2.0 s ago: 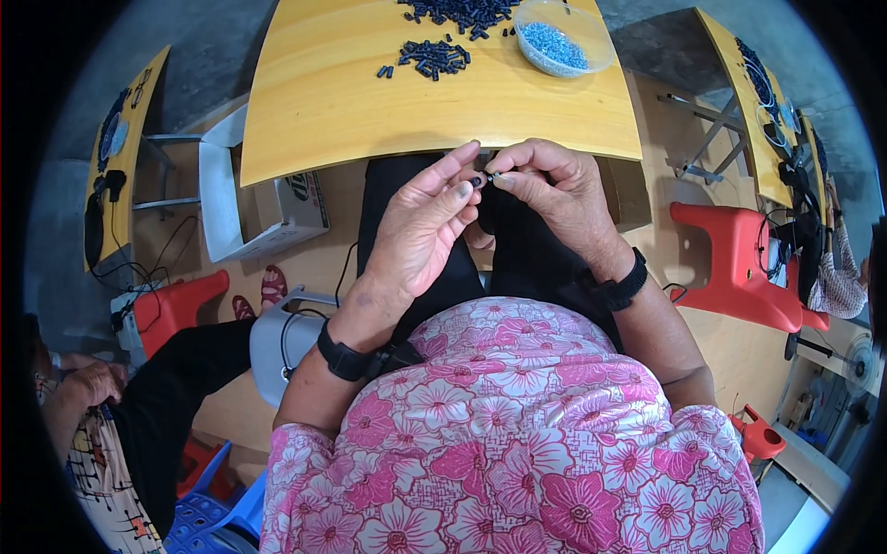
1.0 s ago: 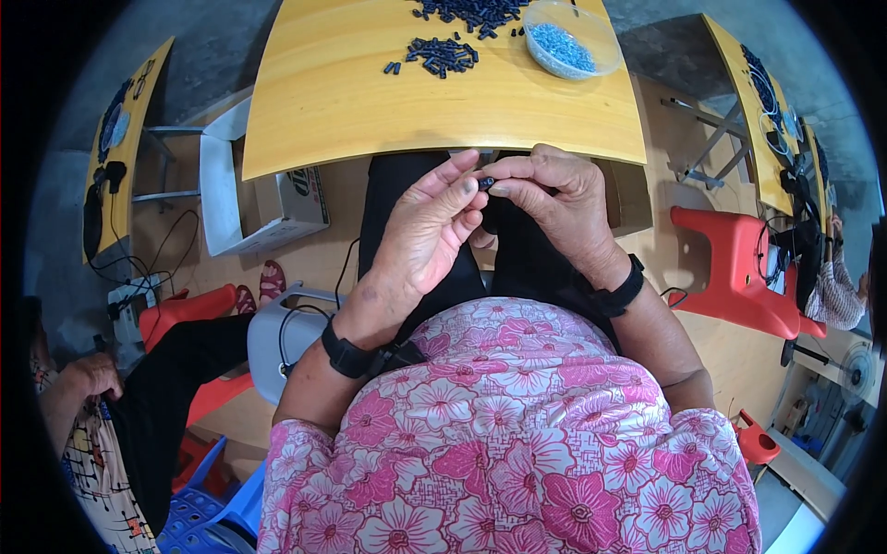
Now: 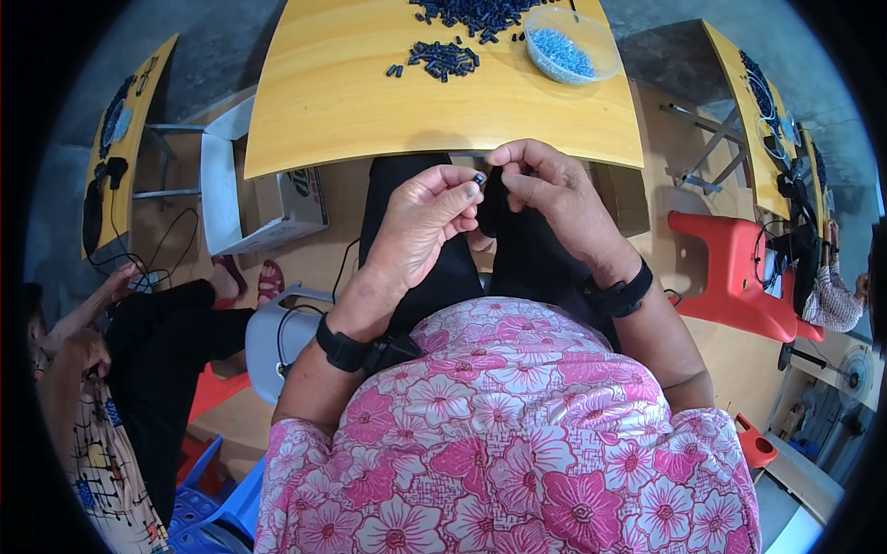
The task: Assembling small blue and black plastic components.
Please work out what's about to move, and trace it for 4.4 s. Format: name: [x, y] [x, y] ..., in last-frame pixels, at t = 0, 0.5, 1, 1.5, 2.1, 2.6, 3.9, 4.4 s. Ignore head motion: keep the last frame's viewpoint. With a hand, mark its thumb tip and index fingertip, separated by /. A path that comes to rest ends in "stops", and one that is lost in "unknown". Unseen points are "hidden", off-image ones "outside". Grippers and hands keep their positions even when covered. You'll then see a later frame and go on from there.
short black plastic cap: [478, 179] [485, 183] [497, 192] [491, 190] [497, 190] stops
tiny light blue insert: [480, 177] [486, 182] [498, 191] [493, 188] [499, 187] [500, 191] hidden hidden
left hand: [467, 185]/[475, 179] [473, 191]/[481, 182] [483, 200]/[493, 188] [477, 197]/[486, 185] [485, 197]/[492, 189] [486, 200]/[490, 193] stops
right hand: [505, 181]/[493, 167] [525, 176]/[506, 158] [509, 196]/[494, 142] [503, 194]/[494, 180] [523, 181]/[503, 166] [522, 181]/[499, 168] [516, 183]/[502, 165] [512, 193]/[503, 177]

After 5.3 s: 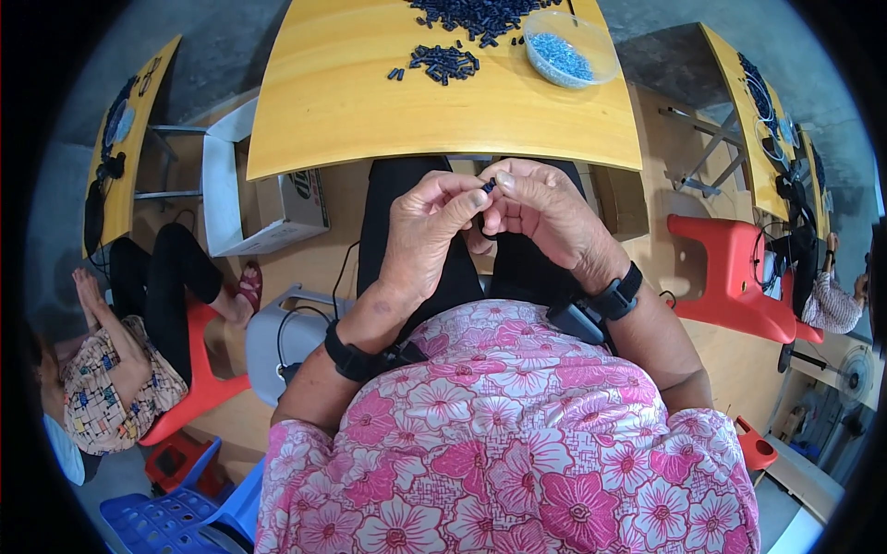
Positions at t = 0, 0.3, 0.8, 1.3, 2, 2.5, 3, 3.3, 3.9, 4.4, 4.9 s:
short black plastic cap: [486, 188] [486, 191] [481, 191] [479, 194] [483, 192] [499, 191] [498, 196] [498, 199] [497, 205] [491, 203] [487, 200]
black plastic nozzle piece: [492, 181] [493, 187] [489, 190] [486, 193] hidden hidden hidden hidden hidden [498, 200] [496, 197]
left hand: [478, 198]/[481, 190] [485, 201]/[481, 188] [477, 200]/[476, 184] [477, 203]/[474, 185] [486, 201]/[487, 169] [493, 200]/[499, 172] [469, 195]/[474, 174] [468, 193]/[472, 175] [487, 212]/[488, 195] stops
right hand: [502, 173]/[485, 192] [503, 178]/[490, 205] [501, 176]/[490, 205] [497, 180]/[490, 210] [491, 198]/[484, 201] [504, 176]/[491, 197] [474, 227]/[469, 186] [476, 219]/[472, 186] [514, 191]/[492, 207] [510, 183]/[487, 213] [512, 179]/[489, 209]

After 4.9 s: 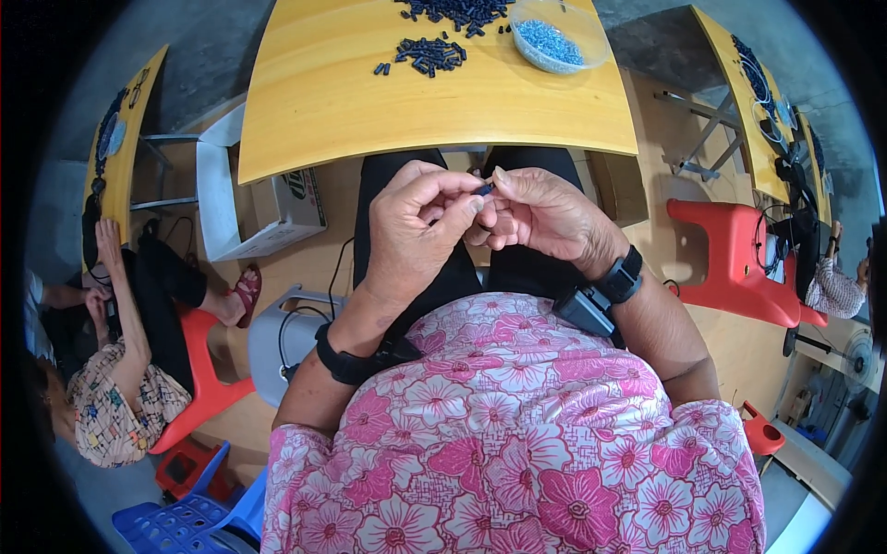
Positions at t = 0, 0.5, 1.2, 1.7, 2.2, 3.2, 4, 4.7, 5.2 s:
left hand: [473, 201]/[474, 185] [467, 195]/[468, 182] [467, 192]/[463, 179] [467, 195]/[461, 184] [470, 198]/[466, 190] [470, 194]/[466, 179] [491, 210]/[482, 163] [495, 218]/[481, 152] [499, 241]/[482, 162]
right hand: [503, 169]/[482, 200] [498, 165]/[481, 196] [495, 162]/[483, 179] [492, 179]/[486, 178] [491, 180]/[480, 178] [491, 161]/[479, 198] [481, 200]/[472, 194] [479, 211]/[476, 180] [476, 226]/[473, 187]

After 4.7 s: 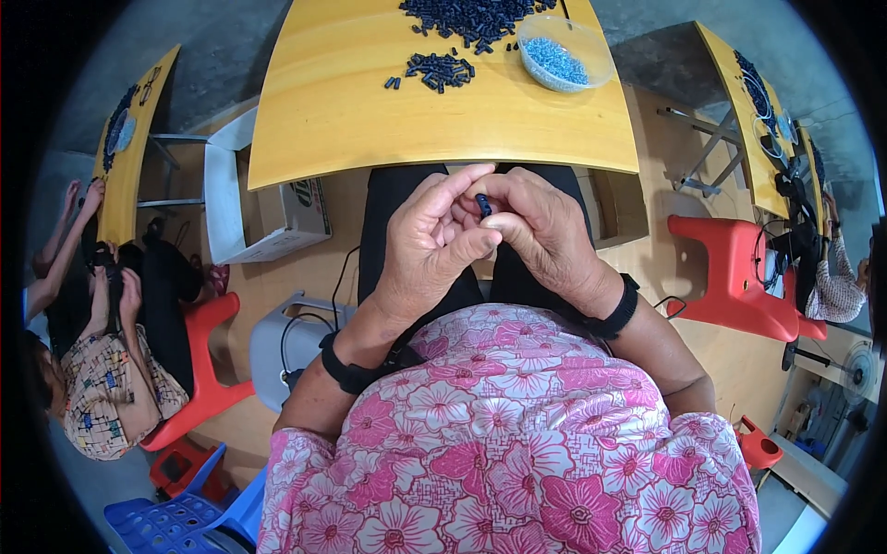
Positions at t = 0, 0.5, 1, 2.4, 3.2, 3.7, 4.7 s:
left hand: [500, 232]/[487, 168] [503, 255]/[489, 178] [473, 209]/[481, 184] [467, 208]/[472, 201] [463, 206]/[479, 203] [481, 218]/[489, 208] [491, 234]/[488, 206]
right hand: [484, 225]/[482, 196] [481, 240]/[480, 202] [511, 178]/[483, 213] [495, 194]/[479, 182] [497, 187]/[475, 188] [501, 193]/[482, 192] [501, 197]/[482, 197]

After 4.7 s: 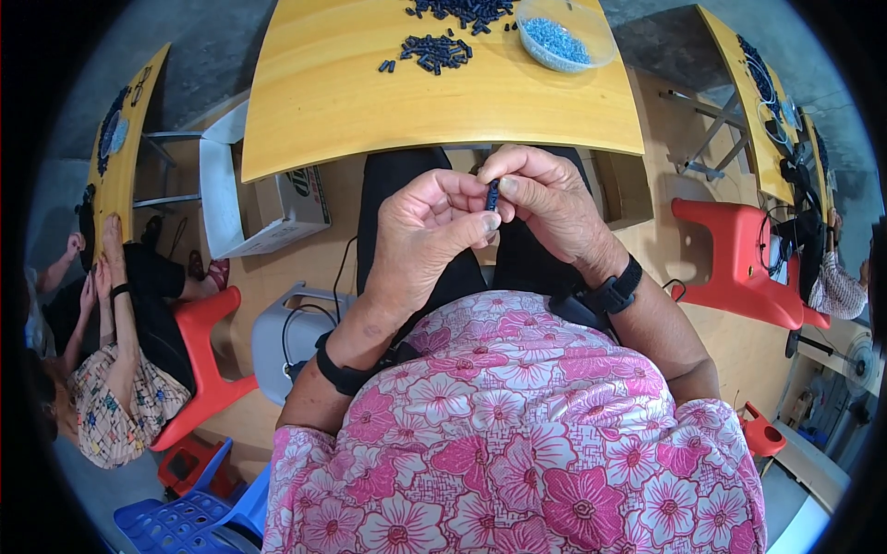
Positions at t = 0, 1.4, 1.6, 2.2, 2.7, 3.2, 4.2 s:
short black plastic cap: [491, 204] [478, 189] [476, 192] [483, 210] [481, 209] [471, 185] [471, 181]
black plastic nozzle piece: [493, 188] [481, 177] [483, 177] [499, 183] [496, 183] [483, 171] [486, 173]
left hand: [491, 218]/[487, 189] [475, 200]/[475, 180] [470, 199]/[473, 184] [484, 221]/[478, 194] [483, 221]/[475, 196] [456, 191]/[466, 178] [454, 190]/[457, 174]
right hand: [501, 179]/[480, 179] [491, 168]/[471, 168] [491, 168]/[474, 170] [509, 172]/[486, 172] [506, 173]/[485, 174] [494, 160]/[473, 161] [495, 164]/[476, 161]

